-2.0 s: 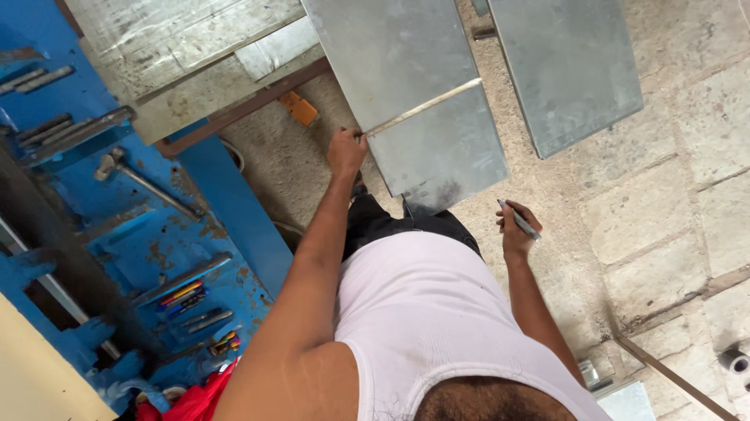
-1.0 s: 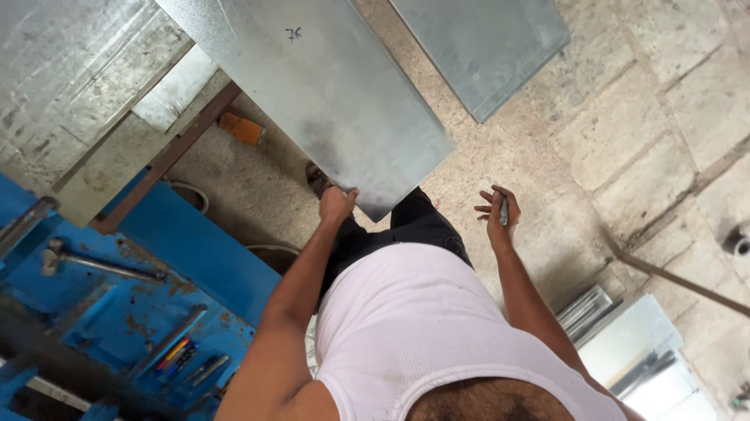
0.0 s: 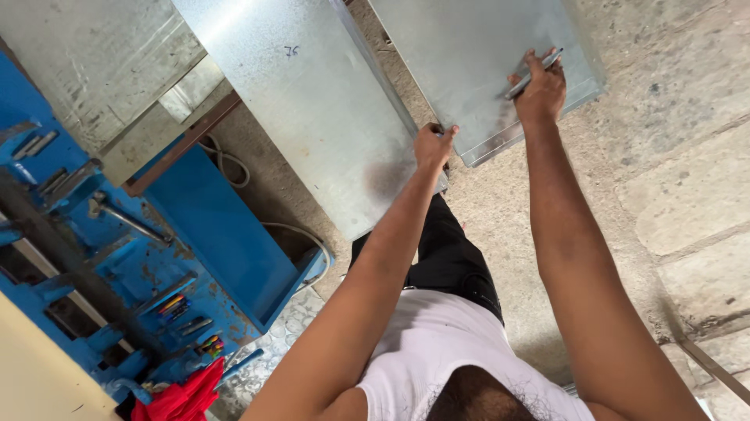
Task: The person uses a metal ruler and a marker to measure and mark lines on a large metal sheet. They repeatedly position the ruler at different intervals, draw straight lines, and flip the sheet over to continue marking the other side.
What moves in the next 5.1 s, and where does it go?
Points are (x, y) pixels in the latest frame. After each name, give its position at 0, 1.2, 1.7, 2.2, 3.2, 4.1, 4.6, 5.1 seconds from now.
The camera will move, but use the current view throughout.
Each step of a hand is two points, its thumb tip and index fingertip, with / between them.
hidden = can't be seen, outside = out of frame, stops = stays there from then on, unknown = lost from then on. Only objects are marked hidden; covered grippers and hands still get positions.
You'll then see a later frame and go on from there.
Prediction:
metal tape measure: (438, 130) (286, 240) (288, 250) (299, 223) (305, 140) (315, 127) (297, 128) (290, 128)
grey marker pen: (534, 74) (334, 232) (335, 235) (369, 196) (375, 144) (398, 96) (302, 158) (274, 167)
plain galvanized metal sheet: (480, 64) (287, 180) (270, 182) (283, 161) stops
left hand: (456, 127)/(440, 133) (294, 243)/(287, 234) (295, 251)/(279, 229) (272, 242)/(268, 231) (261, 172)/(254, 171) (264, 160)/(255, 161) (258, 160)/(250, 160) (255, 160)/(248, 161)
right hand: (508, 79)/(527, 54) (329, 240)/(320, 222) (318, 243)/(321, 228) (350, 206)/(359, 188) (362, 138)/(367, 130) (383, 87)/(391, 86) (281, 146)/(279, 145) (260, 160)/(261, 155)

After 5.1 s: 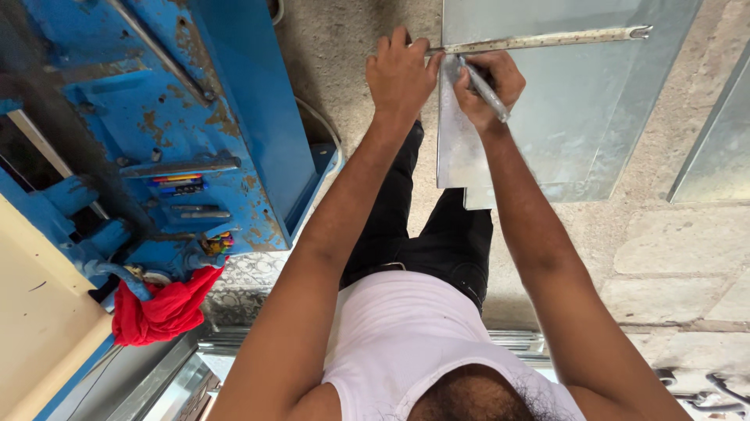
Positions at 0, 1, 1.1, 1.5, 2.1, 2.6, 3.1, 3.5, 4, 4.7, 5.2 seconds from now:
metal tape measure: (533, 41) (534, 42) (534, 43) (531, 43) (520, 43) (526, 52) (503, 68) (409, 166) (421, 153) (593, 139) (602, 133)
grey marker pen: (484, 90) (486, 87) (488, 90) (489, 89) (572, 122) (631, 80) (645, 112) (633, 204) (692, 197) outside outside
plain galvanized metal sheet: (545, 94) (545, 94) (545, 94) (545, 94) (545, 94) (545, 94) (524, 73) (499, 50) outside outside outside
plain galvanized metal sheet: (721, 140) (721, 140) (721, 140) (721, 140) (721, 140) (721, 140) (721, 140) (721, 140) (721, 140) outside outside
left hand: (440, 56)/(424, 50) (441, 55)/(424, 46) (442, 56)/(423, 45) (439, 58)/(423, 51) (428, 60)/(408, 54) (430, 73)/(411, 63) (424, 93)/(415, 68) (422, 167)/(414, 150) (438, 165)/(425, 139) (620, 149)/(595, 142) (621, 138)/(599, 130)
right hand: (465, 68)/(472, 61) (464, 62)/(470, 60) (464, 67)/(469, 66) (463, 70)/(470, 68) (582, 94)/(590, 76) (646, 50)/(643, 46) (645, 88)/(662, 77) (631, 182)/(642, 176) (704, 171)/(715, 165) outside (744, 116)/outside

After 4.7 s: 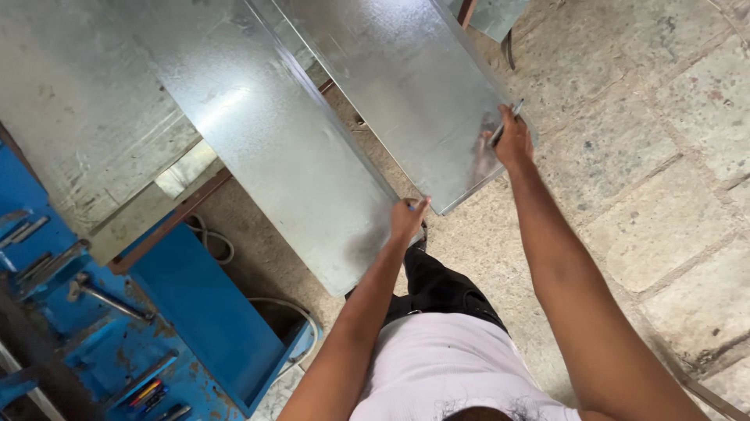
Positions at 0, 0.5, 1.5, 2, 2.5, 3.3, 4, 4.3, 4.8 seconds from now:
metal tape measure: (411, 205) (416, 198) (350, 281) (323, 284) (332, 272) (349, 250) (316, 222) (289, 217) (286, 217)
grey marker pen: (505, 124) (498, 134) (429, 223) (409, 246) (390, 248) (399, 218) (390, 190) (383, 187) (384, 184)
plain galvanized metal sheet: (404, 88) (414, 101) (349, 176) (318, 190) (342, 201) (337, 212) (331, 211) (336, 199) (333, 195)
left hand: (429, 200)/(419, 205) (427, 194)/(416, 197) (364, 271)/(358, 264) (336, 274)/(334, 271) (324, 267)/(305, 251) (341, 269)/(322, 255) (313, 258)/(305, 259) (317, 242)/(315, 248) (311, 245)/(307, 245)
right hand: (483, 131)/(499, 104) (477, 140)/(491, 116) (414, 235)/(426, 205) (403, 258)/(397, 234) (383, 259)/(387, 236) (382, 228)/(390, 213) (376, 191)/(378, 176) stops

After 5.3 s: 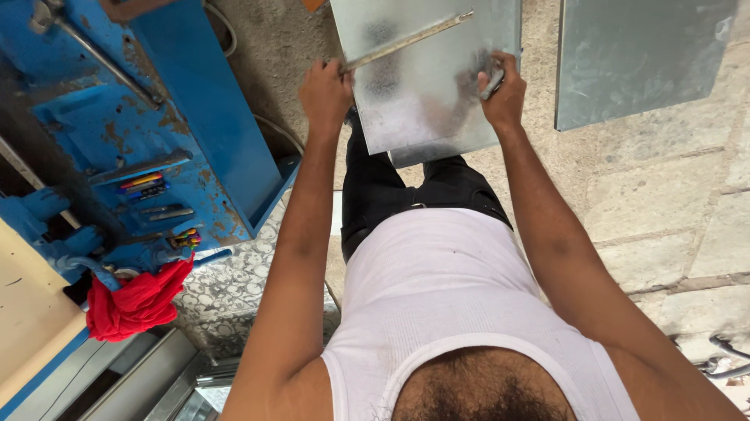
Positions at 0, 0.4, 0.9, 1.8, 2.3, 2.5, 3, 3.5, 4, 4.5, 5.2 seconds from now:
metal tape measure: (402, 42) (398, 28) (366, 31) (410, 16) (413, 19) (412, 22) (417, 21) (417, 25) (415, 22) (422, 27) (423, 30)
grey marker pen: (493, 81) (488, 83) (486, 85) (396, 55) (408, 63) (478, 51) (512, 26) (519, 27) (422, 79) (394, 71) (387, 68)
plain galvanized metal sheet: (422, 70) (429, 82) (427, 82) (415, 52) stops
left hand: (349, 75)/(340, 72) (375, 39)/(365, 34) (366, 40)/(349, 31) (339, 41)/(327, 41) (341, 45)/(331, 44) (340, 47)/(330, 47) (343, 48)/(332, 48) (343, 50)/(332, 47) (343, 51)/(331, 49) (348, 57)/(337, 54) (348, 58)/(337, 57)
right hand: (479, 71)/(495, 55) (474, 87)/(481, 66) (474, 89)/(479, 68) (366, 41)/(367, 38) (388, 39)/(391, 25) (478, 16)/(476, 12) (505, 4)/outside (511, 3)/(519, 1) (404, 60)/(396, 51) (374, 59)/(381, 52) (367, 60)/(372, 52)

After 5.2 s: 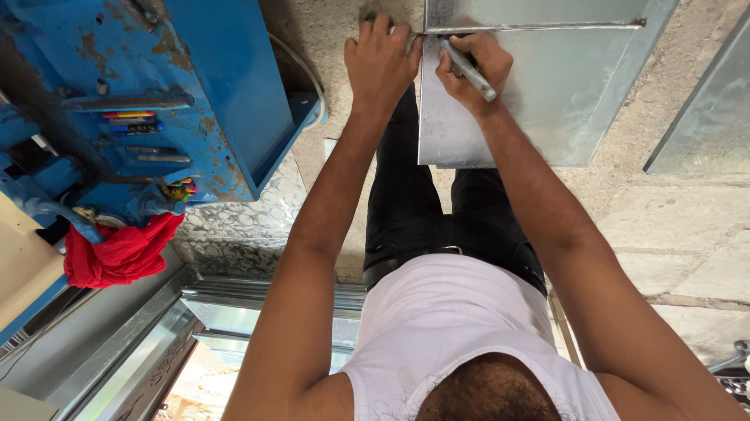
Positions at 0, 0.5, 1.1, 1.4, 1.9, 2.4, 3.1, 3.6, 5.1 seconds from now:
metal tape measure: (527, 27) (525, 28) (524, 30) (525, 30) (525, 26) (418, 14) (428, 152) (428, 149) (414, 122)
grey marker pen: (468, 69) (469, 69) (470, 73) (470, 70) (489, 91) (554, 194) (699, 215) (732, 79) (593, 125)
plain galvanized metal sheet: (525, 84) (525, 84) (525, 84) (525, 84) (525, 84) (525, 84) (538, 51) (567, 20) hidden
plain galvanized metal sheet: (711, 111) (711, 111) (711, 111) (711, 111) (711, 111) (711, 111) (711, 111) outside (563, 116)
left hand: (418, 37)/(403, 31) (418, 39)/(402, 33) (419, 37)/(401, 29) (419, 37)/(401, 29) (418, 35)/(403, 30) (412, 64)/(376, 16) (438, 165)/(421, 139) (443, 159)/(423, 137) (444, 120)/(415, 105)
right hand: (443, 51)/(455, 44) (443, 50)/(455, 42) (443, 57)/(454, 49) (444, 56)/(456, 48) (460, 80)/(470, 77) (530, 177)/(538, 171) (709, 195)/(716, 189) (689, 79)/outside (562, 128)/(599, 101)

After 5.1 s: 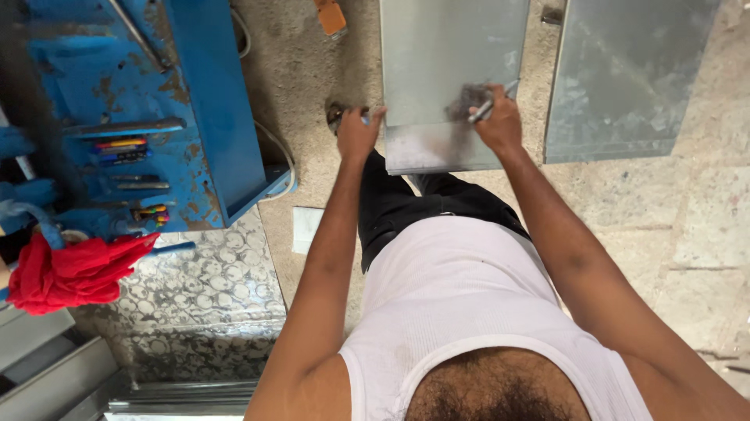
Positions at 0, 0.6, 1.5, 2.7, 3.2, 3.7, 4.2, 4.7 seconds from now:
metal tape measure: (364, 117) (377, 119) (398, 123) (427, 7) outside outside outside (421, 8)
grey marker pen: (489, 104) (508, 100) (503, 100) (515, 7) (518, 8) (521, 13) (393, 16) (394, 9)
plain galvanized metal sheet: (451, 64) (446, 62) (434, 59) (437, 28) stops
left hand: (385, 108)/(365, 109) (393, 121)/(397, 100) (405, 121)/(394, 91) (354, 13)/(345, 9) (360, 4)/outside (360, 3)/outside (358, 2)/outside (361, 24)/(349, 20)
right hand: (469, 110)/(486, 87) (490, 103)/(505, 89) (485, 100)/(496, 94) outside/(512, 6) outside outside/(519, 3) (377, 1)/outside outside

